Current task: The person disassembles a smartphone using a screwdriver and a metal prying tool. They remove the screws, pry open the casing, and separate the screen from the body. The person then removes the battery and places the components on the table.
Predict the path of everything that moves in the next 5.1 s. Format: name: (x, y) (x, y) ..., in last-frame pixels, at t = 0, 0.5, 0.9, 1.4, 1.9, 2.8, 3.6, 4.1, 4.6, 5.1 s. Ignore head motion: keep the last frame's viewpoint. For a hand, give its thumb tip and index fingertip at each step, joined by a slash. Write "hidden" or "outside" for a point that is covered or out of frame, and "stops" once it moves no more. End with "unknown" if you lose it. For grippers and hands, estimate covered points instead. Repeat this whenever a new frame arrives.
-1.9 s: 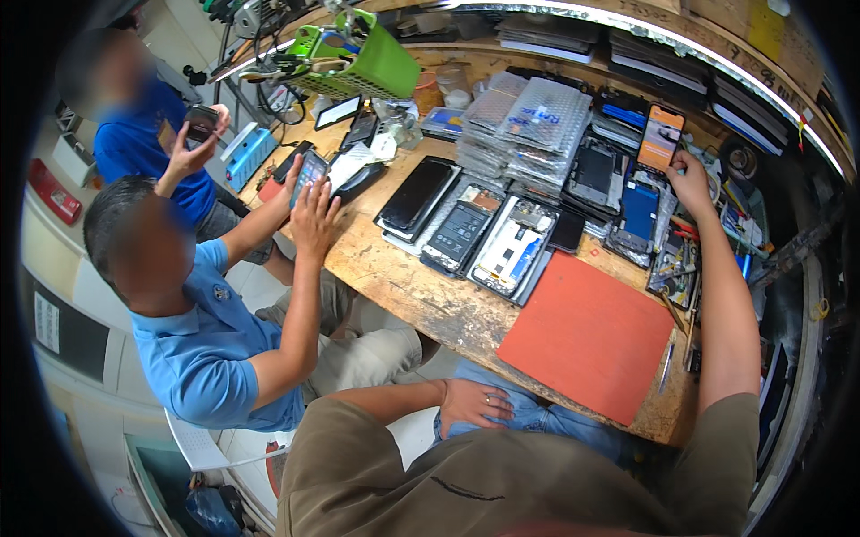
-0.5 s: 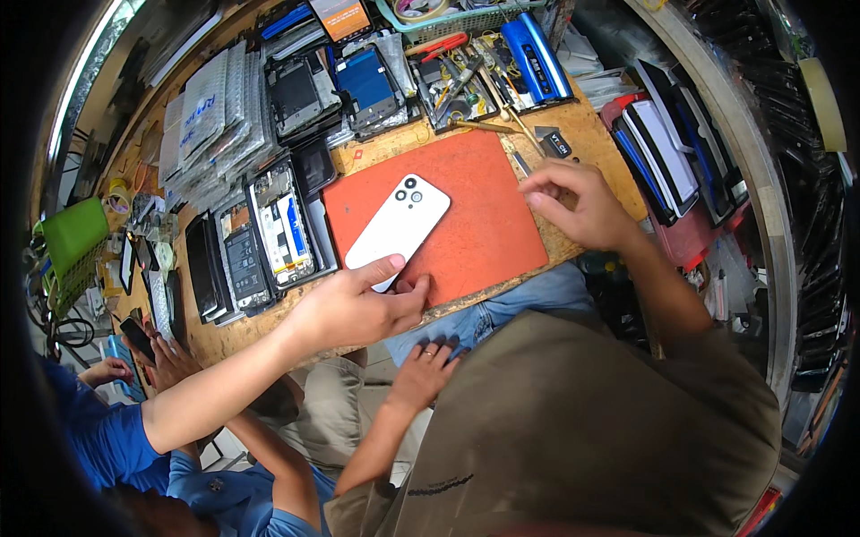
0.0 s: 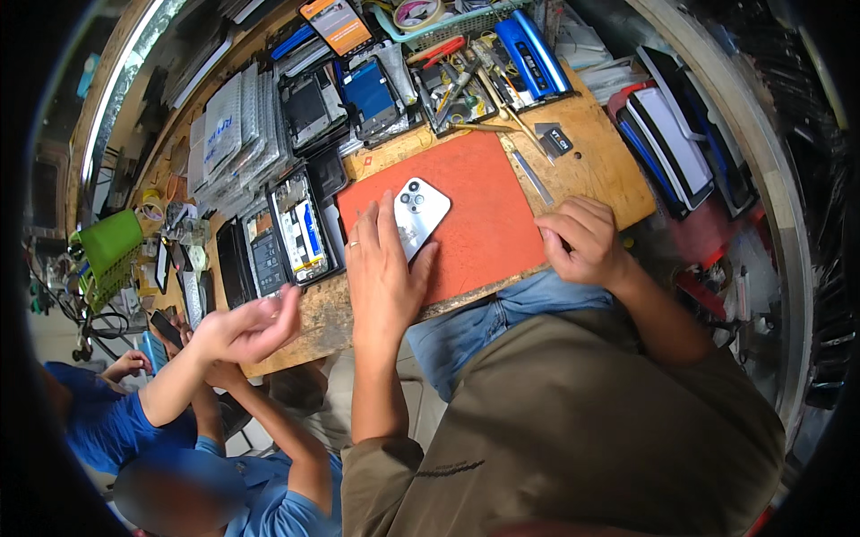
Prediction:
white smartphone: (411, 223) (347, 174) (352, 125) (354, 147) (361, 137) (409, 123) (421, 98) (425, 96) (430, 93) (427, 102)
left hand: (430, 248)/(395, 199) (322, 174)/(330, 127) (292, 126)/(331, 83) (291, 142)/(340, 97) (300, 134)/(326, 104) (349, 112)/(360, 101) (443, 149)/(351, 79) (390, 131)/(315, 87) (390, 134)/(320, 86) (438, 145)/(416, 113)
right hand: (553, 227)/(544, 221) (473, 163)/(463, 164) (394, 119)/(391, 143) (404, 150)/(401, 173) (408, 148)/(409, 157) (439, 90)/(381, 119) (456, 65)/(392, 82) (459, 64)/(395, 77) (464, 56)/(399, 68) (453, 64)/(401, 78)

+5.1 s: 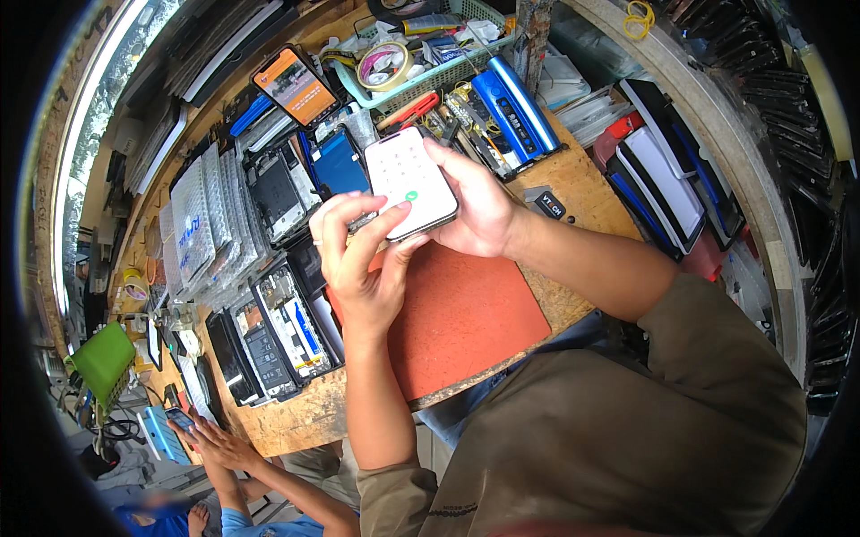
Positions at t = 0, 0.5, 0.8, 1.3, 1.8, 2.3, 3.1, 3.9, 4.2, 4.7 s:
white smartphone: (408, 184) (376, 213) (391, 161) (358, 217) (316, 243) (351, 250) (355, 223) (377, 201) (488, 241) (468, 302)
left hand: (427, 235)/(400, 206) (403, 244)/(373, 224) (427, 242)/(398, 220) (352, 247)/(334, 178) (249, 265)/(303, 179) (299, 249)/(322, 204) (289, 231)/(293, 189) (300, 189)/(314, 178) (431, 179)/(446, 187) (470, 344)/(419, 298)
right hand: (431, 136)/(376, 157) (412, 167)/(357, 207) (433, 136)/(372, 155) (384, 278)/(363, 184) (391, 323)/(369, 216) (384, 308)/(366, 224) (407, 266)/(402, 199) (442, 240)/(430, 193) (549, 214)/(494, 245) (487, 240)/(488, 248)

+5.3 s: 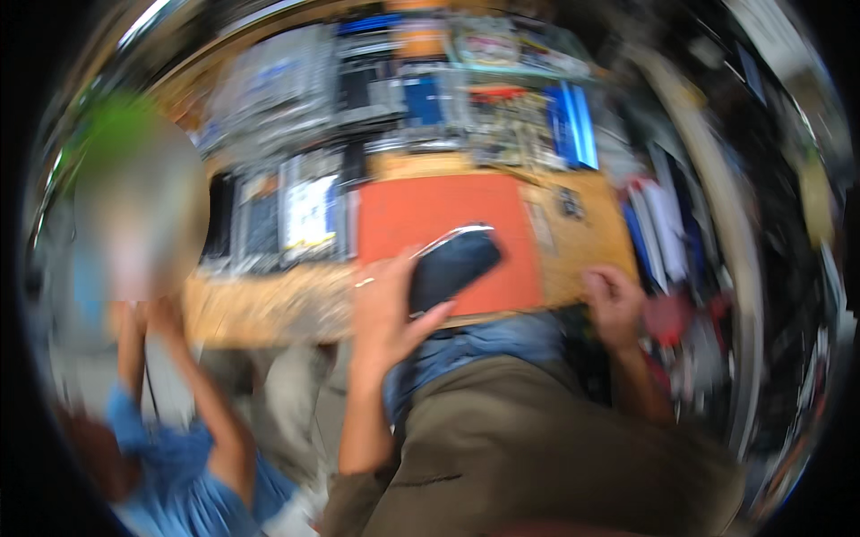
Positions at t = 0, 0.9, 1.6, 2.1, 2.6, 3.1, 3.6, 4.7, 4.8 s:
white smartphone: (451, 268) (457, 270) (444, 275) (446, 266) (445, 266) (446, 268) (465, 261) stops
white rectangular panel: hidden (662, 181) (312, 195) (320, 199) stops
silver precision screwdriver: hidden hidden hidden hidden hidden (491, 90) (546, 240) (541, 247) (542, 247)
left hand: (444, 308)/(412, 249) (438, 313)/(422, 257) (445, 300)/(409, 250) (439, 303)/(411, 252) (438, 302)/(412, 253) (440, 304)/(413, 250) (466, 288)/(467, 215) (481, 262)/(476, 222) (477, 260)/(473, 224)
right hand: (584, 277)/(580, 276) (661, 242)/(666, 236) (354, 243)/(359, 232) (549, 167)/(553, 162) (482, 119)/(481, 112) (496, 103)/(499, 107) (547, 231)/(550, 220) (546, 239)/(547, 230) (546, 237)/(547, 232)

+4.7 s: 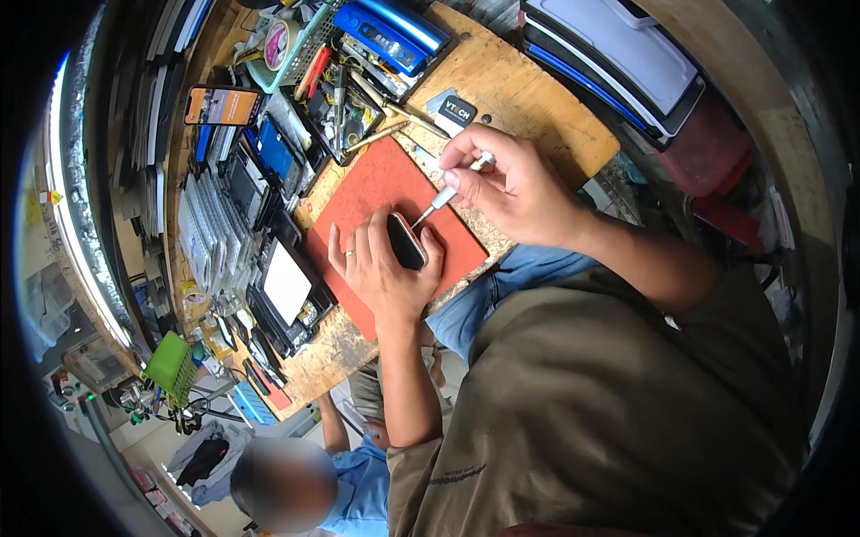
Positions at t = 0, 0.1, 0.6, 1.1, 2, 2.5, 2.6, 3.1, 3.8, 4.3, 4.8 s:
white smartphone: (400, 243) (400, 244) (402, 241) (398, 241) (399, 245) (395, 252) (394, 252) (379, 256) (377, 270) (380, 272) (383, 276)
silver precision screwdriver: (450, 191) (449, 190) (449, 187) (449, 191) (443, 205) (440, 213) (441, 216) (447, 206) (427, 238) (428, 243) (426, 256)
left hand: (425, 229)/(386, 205) (420, 231)/(387, 207) (416, 227)/(389, 205) (416, 232)/(385, 208) (414, 231)/(384, 209) (408, 238)/(383, 218) (409, 239)/(383, 219) (399, 251)/(366, 220) (393, 257)/(358, 243) (395, 260)/(359, 243) (396, 266)/(362, 246)
right hand: (451, 177)/(445, 166) (445, 177)/(446, 168) (451, 172)/(436, 162) (454, 174)/(436, 162) (446, 179)/(441, 177) (444, 197)/(427, 191) (448, 199)/(429, 191) (461, 186)/(439, 175) (436, 222)/(422, 215) (436, 228)/(418, 222) (440, 247)/(415, 237)

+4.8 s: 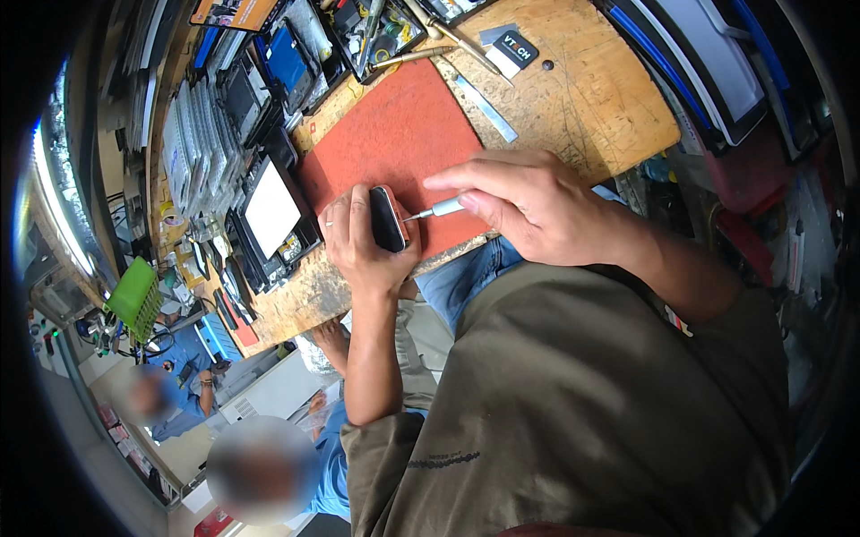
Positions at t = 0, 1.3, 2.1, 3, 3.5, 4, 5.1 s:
silver precision screwdriver: (449, 205) (450, 193) (446, 183) (448, 184) (441, 189) (442, 189) (437, 196)
right hand: (467, 198)/(439, 181) (474, 193)/(432, 153) (465, 179)/(437, 141) (468, 177)/(438, 155) (455, 182)/(454, 178) (455, 185)/(434, 172) (458, 189)/(418, 153)

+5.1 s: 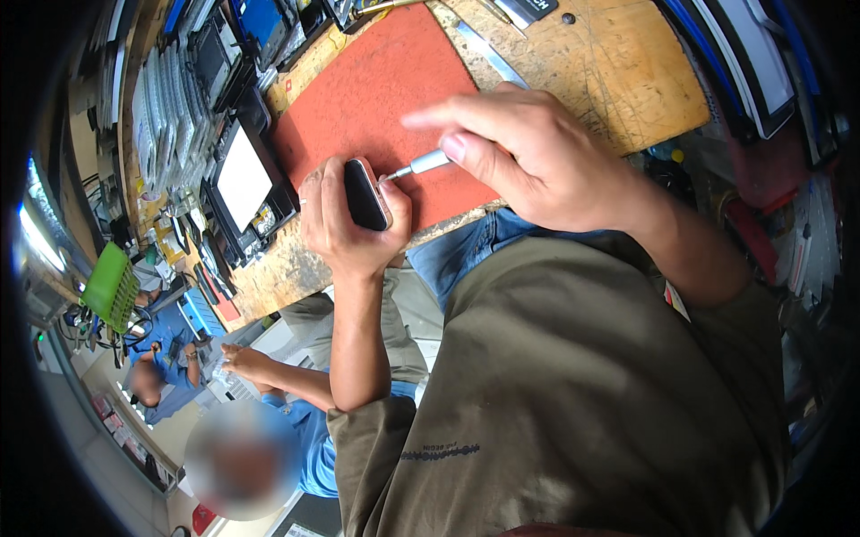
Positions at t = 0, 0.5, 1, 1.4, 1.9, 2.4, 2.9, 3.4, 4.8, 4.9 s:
white smartphone: (363, 196) (365, 193) (364, 192) (364, 193) (365, 190) (302, 209) (301, 205) (304, 202) (277, 193) (276, 187)
silver precision screwdriver: (430, 161) (433, 151) (431, 162) (431, 158) (430, 157) (371, 183) (312, 213) (313, 231) (411, 27) (411, 27)
left hand: (378, 180)/(350, 159) (384, 179)/(352, 158) (381, 177)/(347, 154) (379, 178)/(348, 156) (384, 173)/(348, 155) (351, 159)/(263, 185) (338, 173)/(269, 186) (353, 174)/(276, 187) (280, 174)/(260, 159) (282, 166)/(261, 153)
right hand: (455, 154)/(409, 110) (466, 156)/(407, 92) (459, 163)/(428, 137) (451, 164)/(410, 125) (449, 151)/(404, 100) (359, 155)/(280, 153) (347, 253)/(279, 235) (342, 257)/(273, 250) unknown

